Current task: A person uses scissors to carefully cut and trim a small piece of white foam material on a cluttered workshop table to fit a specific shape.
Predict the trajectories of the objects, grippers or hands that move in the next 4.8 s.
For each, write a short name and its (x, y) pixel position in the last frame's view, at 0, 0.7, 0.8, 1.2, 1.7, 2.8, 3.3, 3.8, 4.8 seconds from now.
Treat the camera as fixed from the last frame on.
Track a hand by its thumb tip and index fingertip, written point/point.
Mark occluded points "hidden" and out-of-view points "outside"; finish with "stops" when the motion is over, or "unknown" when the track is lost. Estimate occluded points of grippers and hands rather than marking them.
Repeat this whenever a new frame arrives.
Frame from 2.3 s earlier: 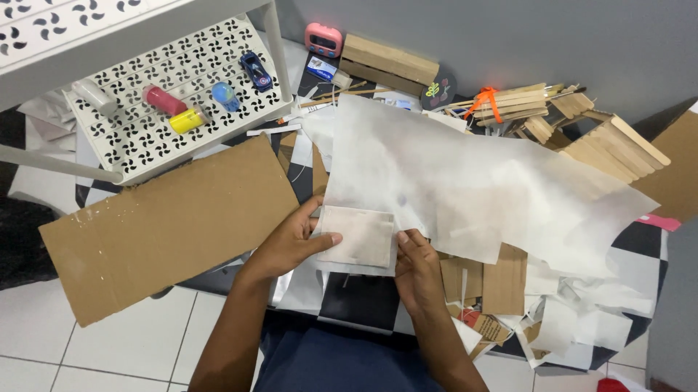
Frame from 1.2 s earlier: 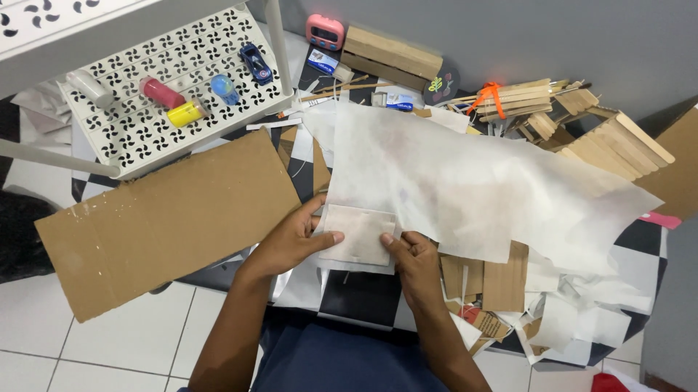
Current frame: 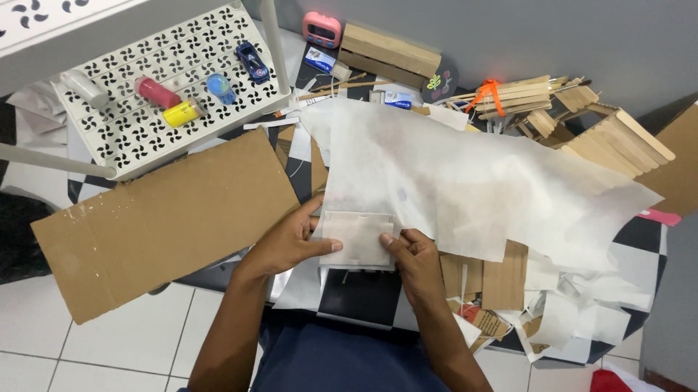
black-handled scissors: hidden hidden hidden hidden (384, 269) (403, 280) (400, 267) (396, 268) (394, 268)
left hand: (340, 247)/(345, 195) (341, 243)/(347, 194) (342, 238)/(348, 196) (348, 236)/(353, 198) (337, 227)/(346, 199) (339, 233)/(348, 201) stops
right hand: (382, 236)/(382, 227) (385, 236)/(385, 229) (383, 236)/(383, 229) (383, 235)/(383, 228) (371, 262)/(382, 255) (413, 318)/(385, 289) (398, 295)/(373, 260) (391, 295)/(373, 269) (388, 291)/(376, 272)

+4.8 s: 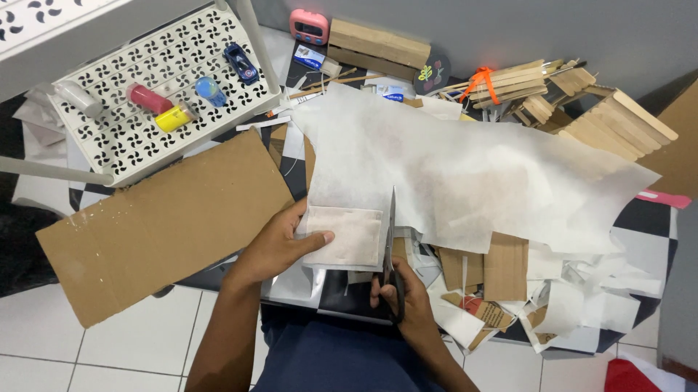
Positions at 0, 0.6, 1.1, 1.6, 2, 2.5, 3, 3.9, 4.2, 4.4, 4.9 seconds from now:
large translucent white sheet: (462, 174) (462, 173) (465, 178) (464, 174) (461, 164) stops
black-handled scissors: (389, 261) (388, 259) (467, 267) (428, 225) (425, 214) (424, 213) (423, 213) (423, 211) (423, 211) (423, 210) (412, 210)
left hand: (333, 231)/(340, 201) (331, 230)/(337, 202) (326, 232)/(335, 203) (320, 232)/(331, 198) (317, 232)/(326, 197) (317, 230)/(324, 192) (317, 229)/(324, 191) (317, 231)/(323, 188) (317, 231)/(323, 188) (316, 232)/(322, 190) (316, 232)/(323, 196)
right hand: (383, 285)/(373, 266) (383, 282)/(374, 264) (499, 299)/(452, 283) (458, 246)/(427, 248) (456, 238)/(412, 229) (450, 244)/(406, 217) (449, 242)/(407, 219) (447, 242)/(412, 215) (447, 239)/(413, 215) (448, 241)/(414, 214) (436, 239)/(401, 214)

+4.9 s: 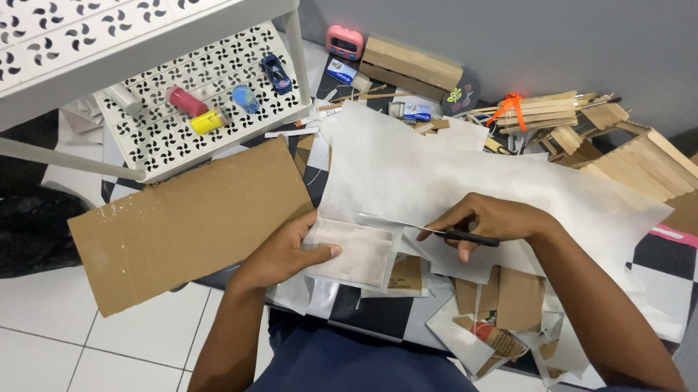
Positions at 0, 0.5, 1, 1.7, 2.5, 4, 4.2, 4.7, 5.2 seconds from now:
large translucent white sheet: (487, 187) (485, 185) (487, 183) (488, 184) (490, 210) stops
small blue card with white backing: (352, 252) (352, 251) (352, 253) (355, 253) (359, 255) (405, 232) (406, 232) (403, 220) (378, 180)
black-handled scissors: (433, 231) (427, 228) (419, 227) (405, 223) (390, 224) (428, 282) (428, 281) (431, 288) (411, 285)
small translucent white rectangle: hidden hidden hidden hidden (363, 251) (406, 236) (407, 235) (406, 223) (379, 177)
left hand: (338, 246)/(346, 209) (337, 245)/(347, 210) (337, 247)/(347, 211) (338, 250)/(349, 214) (343, 252)/(350, 233) (396, 235)/(398, 205) (396, 236)/(400, 204) (391, 222)/(389, 194) (366, 190)/(353, 171)
right hand: (456, 263)/(421, 234) (449, 261)/(415, 230) (442, 262)/(411, 228) (428, 257)/(400, 224) (413, 260)/(386, 224) (429, 328)/(428, 280) (430, 326)/(426, 277) (433, 341)/(425, 284) (406, 332)/(398, 280)

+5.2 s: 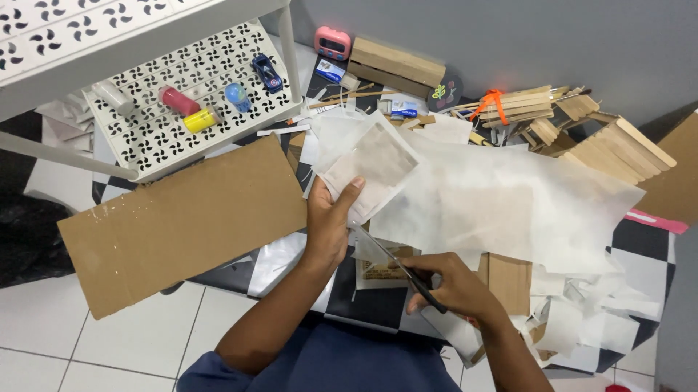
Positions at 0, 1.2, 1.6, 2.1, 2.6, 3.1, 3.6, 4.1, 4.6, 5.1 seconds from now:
small blue card with white backing: (370, 169) (378, 176) (381, 177) (388, 186) (392, 189) (394, 191) (396, 192) (397, 193) stops
black-handled scissors: (406, 271) (397, 271) (395, 271) (393, 272) (390, 267) stops
small translucent white rectangle: (371, 167) (375, 172) (378, 173) (383, 181) (389, 185) (393, 191) (396, 194) (398, 196) (400, 196) (404, 199)
left hand: (359, 178)/(345, 162) (365, 187)/(350, 167) (367, 188)/(353, 169) (375, 192)/(362, 174) (380, 198)/(367, 182) (381, 200)/(367, 184) (382, 202)/(370, 187) (382, 202)/(370, 186) (382, 201)/(370, 187) (388, 204)/(377, 191)
right hand: (402, 316)/(393, 267) (393, 312)/(382, 259) (391, 310)/(381, 260) (388, 312)/(381, 268) (386, 313)/(376, 264) (387, 311)/(379, 269) (390, 313)/(377, 270) (391, 310)/(379, 270) stops

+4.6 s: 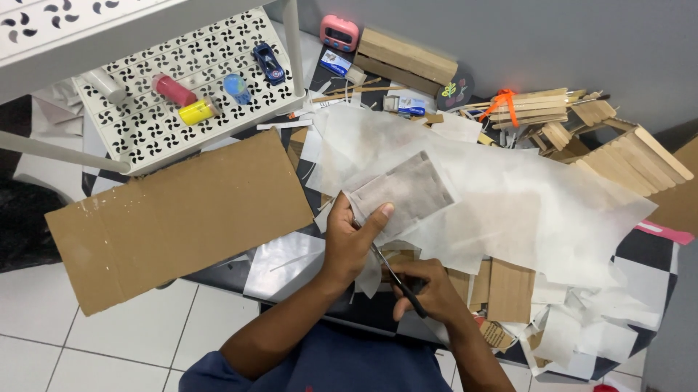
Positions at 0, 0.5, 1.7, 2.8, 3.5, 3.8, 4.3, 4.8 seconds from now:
small blue card with white backing: (402, 197) (406, 200) (398, 191) (459, 183) (421, 177) (415, 173) (399, 174) (395, 173)
black-handled scissors: (390, 272) (391, 272) (410, 268) stops
small translucent white rectangle: (405, 200) (409, 203) (402, 195) (398, 202) (395, 183) (403, 178) (397, 175) (393, 174)
left hand: (386, 206)/(373, 188) (392, 209)/(381, 194) (385, 191)/(400, 160) (394, 184)/(399, 185) (369, 157)/(376, 144) (378, 174)/(377, 174) (384, 155)/(388, 167) (376, 152)/(377, 173)
right hand: (390, 316)/(377, 268) (395, 315)/(378, 273) (415, 268)/(395, 245) (476, 204)/(502, 188) (417, 192)/(430, 181) (415, 184)/(445, 172) (406, 193)/(433, 167) (409, 189)/(422, 170)

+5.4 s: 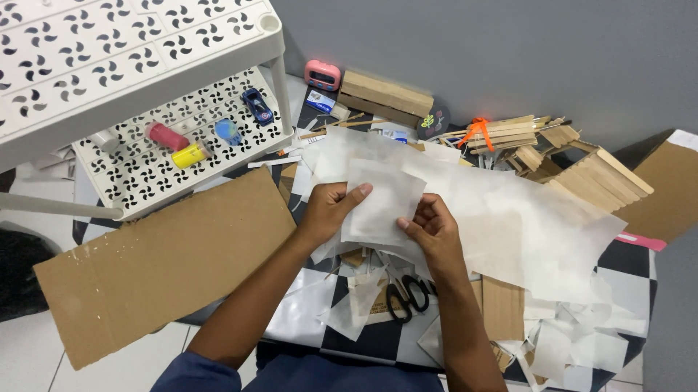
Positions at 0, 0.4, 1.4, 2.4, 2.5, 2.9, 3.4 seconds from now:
small blue card with white backing: (384, 204) (387, 208) (401, 188) (391, 204) (391, 204) (391, 207) (390, 210)
small translucent white rectangle: (382, 205) (384, 209) (398, 173) (391, 209) stops
left hand: (363, 186)/(361, 209) (366, 192)/(358, 217) (371, 201)/(378, 220) (382, 206)/(390, 190) (381, 205)/(391, 190) (381, 207)/(389, 191) (379, 211)/(389, 194)
right hand: (397, 220)/(407, 201) (415, 208)/(411, 208) (369, 213)/(376, 209) (408, 205)/(415, 194) (407, 205)/(415, 193) (406, 206)/(417, 189) (421, 194)/(426, 182)

